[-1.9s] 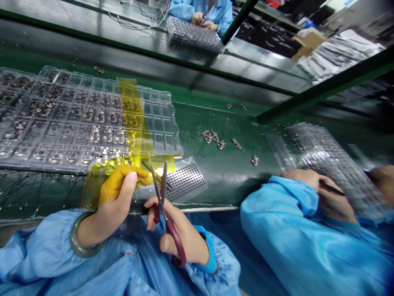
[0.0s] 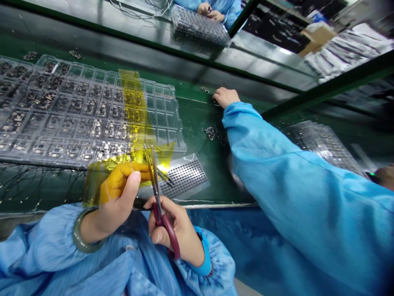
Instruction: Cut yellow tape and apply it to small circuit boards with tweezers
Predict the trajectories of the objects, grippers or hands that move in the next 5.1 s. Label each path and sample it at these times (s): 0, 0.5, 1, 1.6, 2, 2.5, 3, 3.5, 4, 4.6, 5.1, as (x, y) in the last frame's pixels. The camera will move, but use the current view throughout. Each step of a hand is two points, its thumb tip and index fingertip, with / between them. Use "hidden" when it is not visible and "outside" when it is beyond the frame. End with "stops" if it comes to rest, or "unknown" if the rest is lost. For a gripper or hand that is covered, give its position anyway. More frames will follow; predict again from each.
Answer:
maroon-handled scissors: (158, 202) (157, 198) (160, 194) (159, 189) (162, 190) (170, 195) (163, 209) (157, 202) (157, 201) (157, 194) (159, 191)
yellow tape sheet: (127, 172) (127, 173) (130, 180) (132, 180) (133, 180) (139, 178) (129, 169) (127, 168) (127, 166) (131, 176) (133, 177)
left hand: (138, 170)/(144, 170) (137, 174)/(144, 173) (142, 181)/(149, 179) (144, 183)/(152, 179) (144, 185)/(152, 178) (139, 180)/(151, 178) (135, 166)/(143, 165) (138, 167)/(144, 169) (137, 166)/(145, 168) (142, 174)/(147, 180) (147, 179)/(153, 185)
right hand: (151, 242)/(145, 210) (149, 237)/(144, 207) (151, 230)/(148, 207) (150, 219)/(154, 209) (154, 222)/(157, 210) (170, 228)/(156, 209) (167, 264)/(145, 206) (152, 246)/(139, 201) (149, 236)/(143, 205) (151, 229)/(141, 200) (154, 222)/(151, 210)

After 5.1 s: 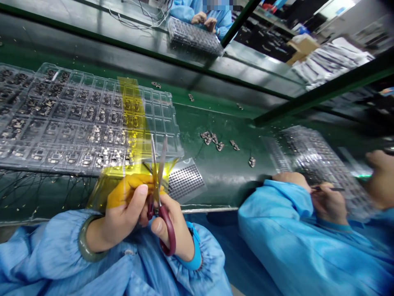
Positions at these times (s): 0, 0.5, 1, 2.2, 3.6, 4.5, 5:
maroon-handled scissors: (158, 196) (157, 194) (159, 196) (152, 209) (150, 204) (153, 198) (153, 197)
yellow tape sheet: (132, 183) (132, 183) (133, 185) (126, 171) (125, 177) (128, 183) (128, 184)
left hand: (145, 184)/(151, 190) (144, 187)/(151, 187) (145, 189)/(152, 190) (133, 176)/(136, 195) (137, 179)/(145, 194) (141, 187)/(150, 189) (142, 189)/(149, 199)
right hand: (153, 227)/(150, 215) (149, 226)/(148, 213) (150, 229)/(148, 212) (145, 252)/(134, 206) (140, 239)/(133, 210) (143, 232)/(138, 213) (145, 230)/(145, 215)

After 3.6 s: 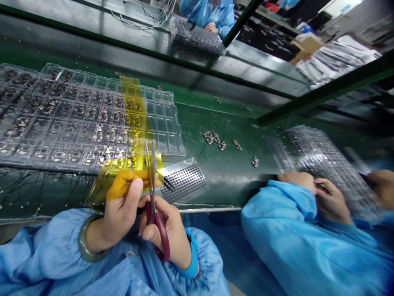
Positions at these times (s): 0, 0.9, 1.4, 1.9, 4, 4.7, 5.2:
maroon-handled scissors: (153, 202) (155, 196) (155, 195) (160, 197) (156, 204) (158, 200) (159, 195)
yellow tape sheet: (127, 175) (130, 181) (130, 183) hidden (125, 169) (127, 180) (129, 182)
left hand: (139, 177)/(147, 193) (143, 185)/(152, 187) (145, 187)/(151, 198) unknown
right hand: (143, 237)/(136, 208) (146, 230)/(140, 211) (148, 227)/(147, 214) (152, 229)/(151, 222) (147, 242)/(143, 211) (148, 239)/(140, 206) (152, 233)/(147, 211)

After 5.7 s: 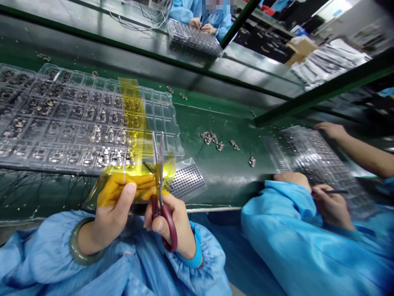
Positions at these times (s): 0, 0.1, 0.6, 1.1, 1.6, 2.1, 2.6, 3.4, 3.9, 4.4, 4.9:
maroon-handled scissors: (160, 195) (159, 194) (158, 204) (150, 212) (148, 211) (148, 208) (150, 202) (151, 197) (152, 195) (157, 198) (158, 215)
yellow tape sheet: (130, 183) (130, 183) (126, 179) (125, 170) (124, 170) (125, 171) (127, 177) (129, 180) (130, 181) (136, 185) (126, 170)
left hand: (131, 183)/(133, 184) (132, 182)/(134, 184) (127, 177)/(134, 178) (128, 170)/(133, 169) (129, 172)/(134, 172) (128, 172)/(134, 171) (136, 175)/(142, 178) (140, 181)/(148, 182) (141, 183)/(148, 186) (122, 192)/(140, 185) (124, 169)/(135, 171)
right hand: (152, 228)/(148, 217) (150, 227)/(148, 215) (157, 245)/(141, 209) (147, 264)/(132, 212) (141, 254)/(130, 211) (135, 245)/(133, 215) (141, 238)/(133, 206) (142, 229)/(136, 208) (143, 228)/(144, 217) (148, 228)/(149, 222) (159, 264)/(140, 211)

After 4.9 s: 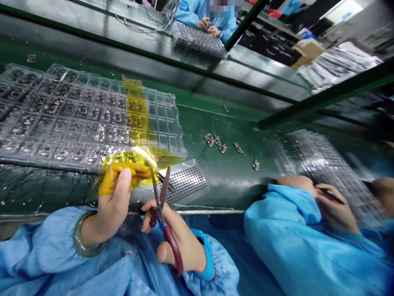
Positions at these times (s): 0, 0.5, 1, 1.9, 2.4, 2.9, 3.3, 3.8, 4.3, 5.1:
maroon-handled scissors: (160, 215) (155, 208) (151, 203) (152, 201) (154, 198) (155, 194) (155, 195) (164, 197) (155, 210) (152, 204)
yellow tape sheet: (129, 169) (131, 168) (129, 167) (129, 174) (124, 184) (123, 186) (123, 185) (126, 178) (125, 170) (123, 171)
left hand: (127, 168)/(138, 170) (131, 170)/(137, 169) (128, 169)/(134, 168) (132, 177)/(138, 176) (137, 183)/(144, 179) (139, 186)/(144, 177) (139, 187)/(144, 180) (131, 178)/(137, 179) (128, 167)/(131, 169) (128, 167)/(131, 168)
right hand: (161, 263)/(142, 210) (150, 251)/(138, 206) (141, 237)/(139, 209) (142, 236)/(138, 208) (145, 231)/(139, 207) (146, 225)/(145, 211) (145, 223)/(147, 213) (159, 231)/(149, 210) (152, 255)/(139, 208) (146, 242)/(136, 206)

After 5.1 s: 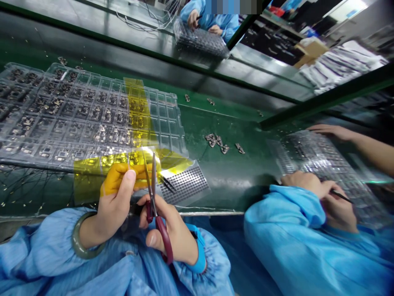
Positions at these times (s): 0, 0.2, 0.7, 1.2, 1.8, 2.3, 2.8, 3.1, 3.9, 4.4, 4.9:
maroon-handled scissors: (153, 207) (153, 207) (151, 204) (153, 201) (153, 197) (153, 193) (154, 192) (154, 192) (161, 193) (162, 194) (159, 212)
yellow tape sheet: (124, 173) (124, 172) (123, 172) (126, 176) (127, 181) (128, 182) (129, 182) (129, 183) (136, 181) (138, 183) (126, 169)
left hand: (129, 169)/(132, 169) (129, 169)/(132, 170) (128, 169)/(132, 170) (132, 174)/(135, 176) (135, 180)/(142, 182) (138, 182)/(145, 182) (138, 183)/(146, 186) (138, 183)/(145, 183) (132, 181)/(143, 189) (136, 182)/(150, 186) (125, 167)/(135, 168)
right hand: (147, 247)/(137, 209) (148, 249)/(137, 206) (141, 241)/(139, 211) (144, 235)/(139, 207) (146, 231)/(137, 202) (146, 225)/(143, 214) (146, 222)/(146, 214) (145, 219)/(148, 217) (153, 219)/(152, 217) (155, 220)/(153, 219) (159, 252)/(142, 211)

